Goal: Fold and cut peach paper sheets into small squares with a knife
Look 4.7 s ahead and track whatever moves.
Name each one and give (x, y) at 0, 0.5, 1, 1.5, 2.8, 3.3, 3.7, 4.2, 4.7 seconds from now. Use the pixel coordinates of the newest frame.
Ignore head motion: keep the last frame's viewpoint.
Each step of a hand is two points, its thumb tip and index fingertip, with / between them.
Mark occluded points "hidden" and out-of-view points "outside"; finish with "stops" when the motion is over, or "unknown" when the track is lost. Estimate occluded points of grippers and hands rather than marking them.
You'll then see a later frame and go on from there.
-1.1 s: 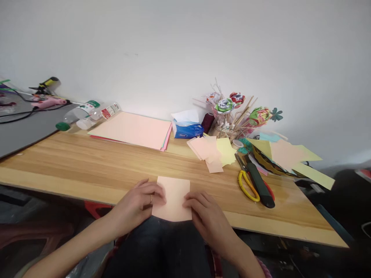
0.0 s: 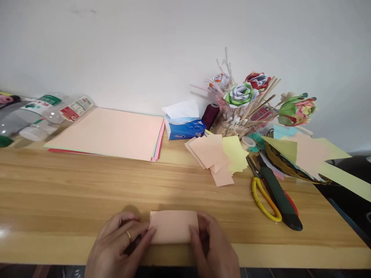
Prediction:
small peach paper square: (173, 227) (177, 231) (181, 258) outside (180, 222) (180, 221) (180, 228) (180, 223) (173, 212)
left hand: (150, 231)/(150, 228) (149, 221)/(149, 229) (156, 243)/(155, 240) (160, 253)/(157, 253) (159, 225)/(164, 228) (160, 232)/(164, 229) (148, 208)/(163, 214) (178, 222)/(189, 204) (172, 237)/(181, 220)
right hand: (193, 226)/(194, 215) (198, 220)/(196, 223) (213, 235)/(208, 243) (221, 251)/(212, 251) (206, 226)/(194, 227) (206, 221)/(199, 225) (213, 229)/(202, 229) (258, 203)/(256, 189) (273, 199)/(286, 188)

